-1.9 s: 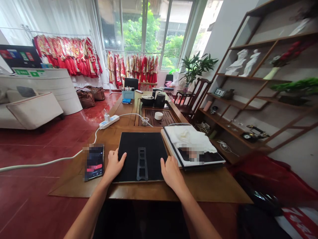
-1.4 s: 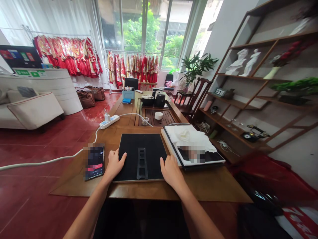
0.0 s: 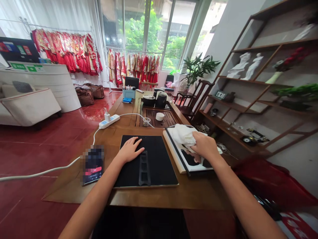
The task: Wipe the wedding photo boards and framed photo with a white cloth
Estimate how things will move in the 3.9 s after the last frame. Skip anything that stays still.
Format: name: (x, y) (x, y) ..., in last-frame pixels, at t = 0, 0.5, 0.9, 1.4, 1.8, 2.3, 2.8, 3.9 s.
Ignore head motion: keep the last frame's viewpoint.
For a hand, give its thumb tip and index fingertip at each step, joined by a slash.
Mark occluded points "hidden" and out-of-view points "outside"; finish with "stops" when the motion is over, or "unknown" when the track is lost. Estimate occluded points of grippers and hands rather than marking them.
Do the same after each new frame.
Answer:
white cloth: (185, 137) (148, 136) (148, 139) (151, 149) (156, 165) (161, 182) (164, 171) (124, 143)
left hand: (143, 149)/(142, 140) (141, 148)/(141, 139) (139, 147)/(140, 139) (139, 147)/(139, 139) (138, 146)/(139, 140) (138, 146)/(139, 139) (119, 156)/(118, 145) (138, 163)/(137, 160)
right hand: (192, 143)/(191, 139) (155, 141)/(150, 132) (156, 145)/(152, 139) (158, 155)/(153, 148) (167, 176)/(155, 161) (175, 195)/(159, 176) (176, 182)/(165, 160) (131, 148)/(126, 141)

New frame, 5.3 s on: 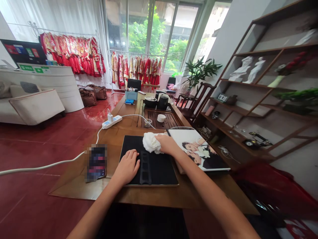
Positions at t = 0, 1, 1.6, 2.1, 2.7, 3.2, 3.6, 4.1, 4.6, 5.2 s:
white cloth: (152, 143) (166, 178) (146, 138) (145, 148) (151, 184) (152, 183) (151, 182) (148, 136) (144, 138) (146, 157)
left hand: (139, 161)/(140, 157) (139, 160)/(139, 157) (135, 147)/(137, 143) (135, 146)/(137, 144) (134, 147)/(136, 143) (97, 168)/(94, 158) (98, 166)/(92, 159) (135, 150)/(135, 143) stops
right hand: (158, 146)/(156, 142) (179, 185)/(168, 173) (152, 143)/(147, 132) (150, 155)/(145, 146) (158, 199)/(143, 179) (160, 197)/(145, 176) (158, 194)/(146, 175) (155, 143)/(151, 130) (150, 144)/(145, 137) (152, 168)/(144, 155)

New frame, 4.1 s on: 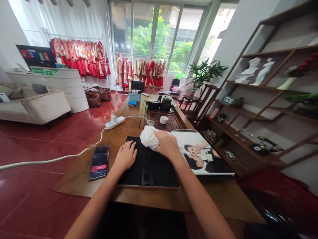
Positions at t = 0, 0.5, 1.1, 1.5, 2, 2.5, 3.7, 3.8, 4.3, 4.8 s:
white cloth: (150, 137) (146, 139) (147, 158) (152, 188) (153, 137) (154, 143) (166, 185) (167, 189) (153, 148) (149, 148)
right hand: (156, 144)/(153, 132) (151, 145)/(147, 138) (153, 169)/(145, 155) (162, 202)/(146, 182) (159, 145)/(155, 133) (158, 149)/(156, 143) (175, 198)/(163, 180) (176, 201)/(164, 185) (160, 156)/(156, 142) (152, 155)/(149, 147)

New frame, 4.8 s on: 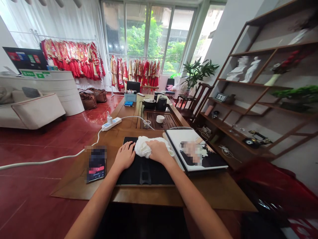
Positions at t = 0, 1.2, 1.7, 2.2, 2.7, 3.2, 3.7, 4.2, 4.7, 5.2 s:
white cloth: (145, 147) (167, 179) (161, 178) (155, 163) (144, 164) (139, 170) (152, 160) (138, 174) (150, 159) (153, 157)
black-backed photo board: (146, 160) (145, 160) (144, 161) (139, 156) stops
left hand: (134, 151)/(135, 144) (134, 151)/(135, 145) (134, 152)/(133, 145) (129, 150)/(127, 143) (127, 150)/(127, 143) (134, 144)/(137, 140) (135, 147)/(140, 144) stops
right hand: (149, 153)/(146, 146) (174, 191)/(165, 169) (168, 190)/(156, 169) (162, 172)/(152, 157) (150, 170)/(140, 156) (144, 174)/(131, 168) (159, 163)/(150, 155) (142, 175)/(132, 170) (157, 163)/(147, 153) (160, 158)/(150, 151)

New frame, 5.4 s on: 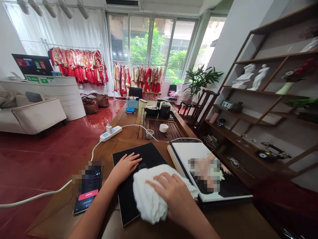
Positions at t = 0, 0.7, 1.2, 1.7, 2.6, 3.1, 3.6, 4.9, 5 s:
white cloth: (153, 193) (152, 205) (160, 186) (144, 157) (144, 150) (155, 170) (149, 160) (147, 153) (144, 148)
left hand: (138, 165)/(143, 160) (135, 176)/(138, 167) (135, 177)/(138, 168) (135, 177)/(139, 169) (135, 178)/(138, 170) (134, 177)/(138, 169) (133, 176)/(132, 164) (131, 174)/(132, 164) (131, 174)/(132, 164)
right hand: (159, 197)/(146, 183) (157, 208)/(144, 194) (171, 191)/(156, 178) (151, 160)/(142, 151) (152, 155)/(147, 147) (164, 174)/(159, 169) (159, 163)/(152, 156) (155, 158)/(151, 153) (153, 153)/(148, 148)

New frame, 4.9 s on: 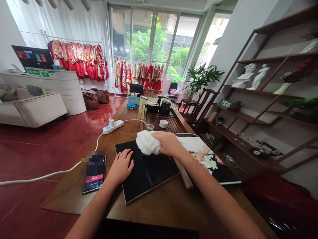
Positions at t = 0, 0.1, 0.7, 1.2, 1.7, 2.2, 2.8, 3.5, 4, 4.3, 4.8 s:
white cloth: (148, 142) (146, 139) (152, 153) (164, 179) (145, 143) (141, 149) (164, 185) (148, 142) (156, 157) (163, 171) (160, 167)
right hand: (156, 147)/(152, 142) (154, 143)/(149, 138) (162, 158)/(155, 155) (177, 187)/(169, 184) (152, 148)/(148, 140) (148, 153)/(145, 150) (174, 188)/(169, 185) (154, 146)/(150, 143) (164, 162)/(160, 160) (172, 176)/(167, 176) (171, 172)/(161, 163)

